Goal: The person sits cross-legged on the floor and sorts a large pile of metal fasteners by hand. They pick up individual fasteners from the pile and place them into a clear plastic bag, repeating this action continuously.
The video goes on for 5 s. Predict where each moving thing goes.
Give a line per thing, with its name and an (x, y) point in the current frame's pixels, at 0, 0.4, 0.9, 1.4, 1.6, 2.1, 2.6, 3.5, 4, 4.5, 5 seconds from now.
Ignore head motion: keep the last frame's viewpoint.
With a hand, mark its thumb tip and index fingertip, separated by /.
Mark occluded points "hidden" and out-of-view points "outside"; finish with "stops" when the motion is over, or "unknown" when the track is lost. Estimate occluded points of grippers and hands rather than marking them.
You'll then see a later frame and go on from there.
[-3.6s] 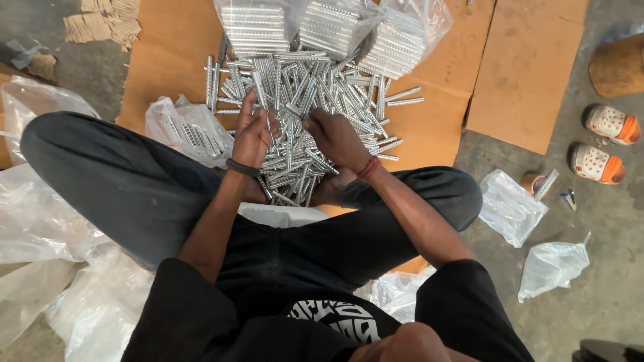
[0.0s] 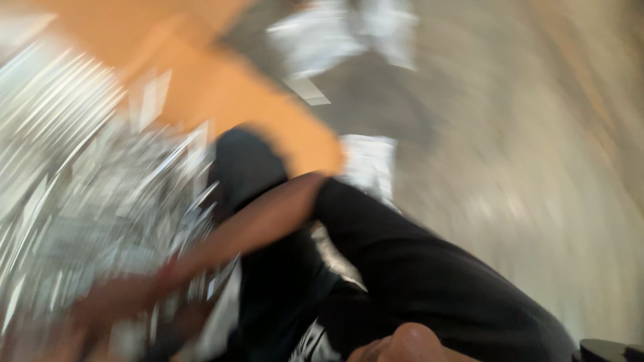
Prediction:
dark metal hand tool: hidden (1, 346) outside outside outside (3, 252) (8, 260) (60, 278) (96, 335) (151, 291) (87, 261)
ribbed silver metal rod: hidden hidden hidden hidden hidden hidden hidden outside outside (24, 332) hidden
right hand: (77, 265)/(96, 253) (17, 346)/(55, 322) outside outside outside (10, 241)/(55, 230) (14, 253)/(55, 231) (65, 274)/(93, 253) (110, 329)/(133, 307) (135, 284)/(157, 292) (84, 252)/(113, 264)

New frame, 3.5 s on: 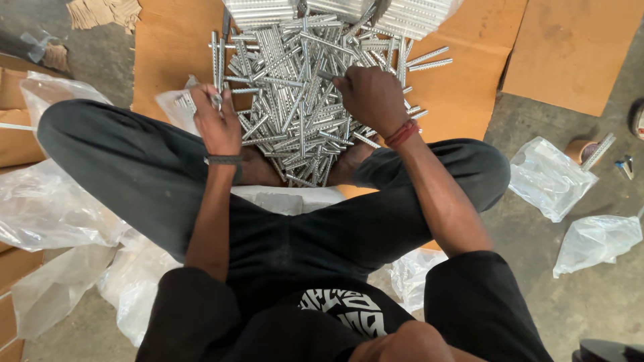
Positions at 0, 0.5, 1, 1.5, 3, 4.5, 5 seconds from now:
small clear plastic bag of rods: (179, 109) (179, 109) (179, 109) (210, 116) (215, 113) (215, 113) (217, 102)
dark metal hand tool: (328, 76) (302, 122) (336, 147) (355, 92) (325, 96) (358, 92) (345, 89)
ribbed silver metal rod: (215, 101) (238, 87) (264, 66) hidden hidden hidden hidden
left hand: (227, 95)/(217, 91) (213, 76)/(217, 62) (251, 51)/(263, 45) (207, 109)/(204, 104) (242, 121)/(240, 118) (307, 119)/(298, 121) (228, 106)/(220, 100)
right hand: (334, 80)/(349, 90) (311, 132)/(324, 140) (340, 133)/(337, 152) (362, 87)/(354, 110) (335, 107)/(335, 126) (364, 104)/(375, 104) (353, 97)/(366, 97)

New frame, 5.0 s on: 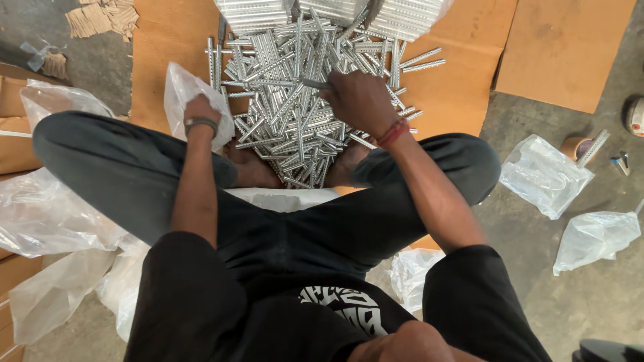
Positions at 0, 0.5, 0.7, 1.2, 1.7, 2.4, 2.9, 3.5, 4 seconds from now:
small clear plastic bag of rods: (196, 103) (204, 113) (203, 114) (216, 124) (186, 119) (134, 94) stops
dark metal hand tool: (315, 84) (310, 87) (308, 88) (319, 111) (307, 93) (259, 105) (276, 65) (304, 105) (339, 73)
ribbed silver metal rod: hidden hidden hidden hidden hidden (181, 86) (232, 56) (269, 107) hidden
left hand: (211, 107)/(202, 101) (232, 119)/(211, 106) (235, 120)/(206, 104) (241, 126)/(218, 118) (215, 118)/(196, 117) (168, 76)/(186, 80) (239, 68)/(234, 46) (285, 108)/(288, 104) (275, 93)/(279, 77)
right hand: (323, 92)/(337, 92) (315, 96)/(330, 93) (316, 95)/(331, 94) (324, 118)/(338, 113) (313, 101)/(327, 97) (273, 111)/(285, 114) (284, 81)/(291, 80) (312, 106)/(327, 108) (348, 75)/(364, 89)

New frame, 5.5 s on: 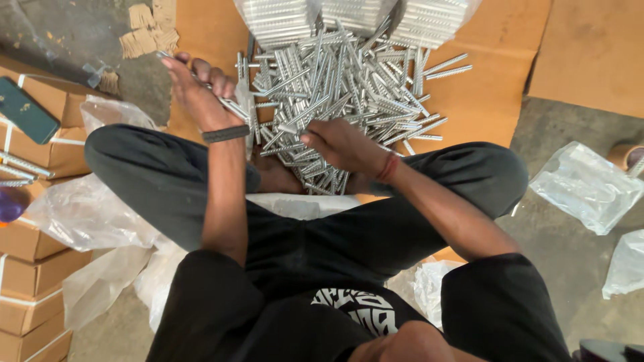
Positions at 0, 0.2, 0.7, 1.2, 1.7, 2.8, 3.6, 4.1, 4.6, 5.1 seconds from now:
small clear plastic bag of rods: (241, 109) (241, 109) (241, 109) (241, 109) (228, 108) (226, 119) (226, 119) (228, 108) (233, 113) (242, 115)
dark metal hand tool: (291, 130) (295, 124) (325, 142) (351, 83) (347, 73) (311, 134) (324, 133) (322, 107) (324, 109) (318, 118)
ribbed silver metal rod: (204, 85) (235, 88) (266, 80) hidden hidden hidden hidden hidden hidden hidden
ribbed silver metal rod: hidden hidden hidden hidden hidden (266, 113) (280, 65) hidden hidden hidden
left hand: (163, 64)/(187, 61) (194, 63)/(215, 60) (231, 51)/(253, 57) (208, 97)/(204, 92) (237, 98)/(235, 97) (240, 96)/(247, 83) (262, 49)/(274, 48) (208, 97)/(209, 99) (248, 109)/(241, 106) (220, 111)/(210, 101)
right hand: (305, 135)/(317, 138) (308, 135)/(320, 140) (330, 132)/(334, 157) (358, 77)/(350, 104) (351, 61)/(344, 89) (323, 142)/(338, 148) (331, 125)/(333, 152) (328, 100)/(326, 126) (329, 103)/(326, 129) (323, 129)/(337, 137)

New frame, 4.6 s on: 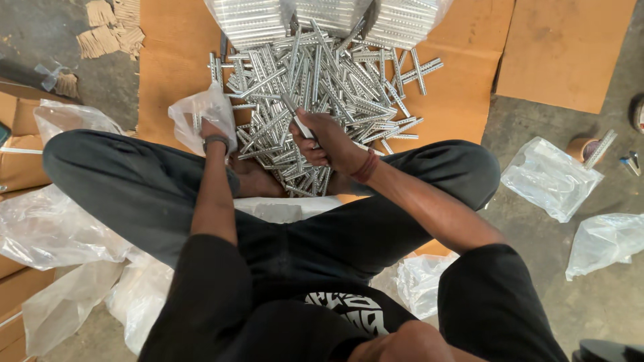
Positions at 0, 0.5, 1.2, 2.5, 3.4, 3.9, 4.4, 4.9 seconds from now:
small clear plastic bag of rods: (203, 118) (211, 121) (211, 121) (194, 118) (232, 123) stops
dark metal hand tool: (297, 115) (292, 124) (299, 131) (287, 105) (297, 114) (290, 118) (304, 135) (330, 95)
ribbed silver metal rod: hidden (168, 124) (239, 112) hidden hidden hidden hidden hidden
ribbed silver metal rod: hidden hidden hidden hidden (205, 112) (245, 131) (254, 133) hidden
left hand: (219, 113)/(211, 109) (188, 117)/(176, 107) (257, 116)/(253, 112) (194, 124)/(188, 129) (209, 117)/(204, 114) (249, 125)/(260, 115) (277, 138)/(280, 128) (248, 115)/(255, 100)
right hand: (301, 109)/(300, 135) (297, 135)/(312, 142) (295, 139)/(309, 137) (296, 111)/(302, 132) (300, 119)/(309, 141) (296, 127)/(304, 128) (308, 137)/(314, 142) (337, 99)/(343, 113)

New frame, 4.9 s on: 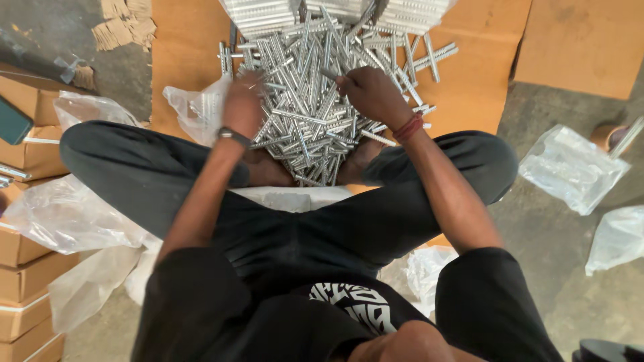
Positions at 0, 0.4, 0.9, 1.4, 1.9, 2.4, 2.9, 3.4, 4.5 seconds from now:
small clear plastic bag of rods: (198, 111) (212, 108) (222, 108) (224, 111) (224, 111) (224, 111) (224, 111) (230, 106) (232, 113)
dark metal hand tool: (331, 75) (312, 74) (317, 82) (315, 100) (297, 108) (310, 108) (326, 90) (322, 93) (310, 86)
ribbed silver metal rod: hidden hidden hidden (195, 104) (232, 69) (262, 79) (270, 99) hidden hidden
left hand: (250, 99)/(258, 83) (222, 113)/(219, 107) (228, 114)/(222, 110) (185, 119)/(190, 110) (257, 90)/(250, 70) (286, 95)/(279, 79) (267, 93)/(263, 82) (232, 103)/(226, 97) (232, 117)/(226, 110)
right hand: (338, 79)/(345, 94) (322, 78)/(339, 90) (324, 88)/(339, 99) (324, 105)/(337, 110) (310, 116)/(319, 119) (307, 114)/(315, 119) (332, 86)/(326, 107) (324, 79)/(317, 102) (319, 91)/(315, 113)

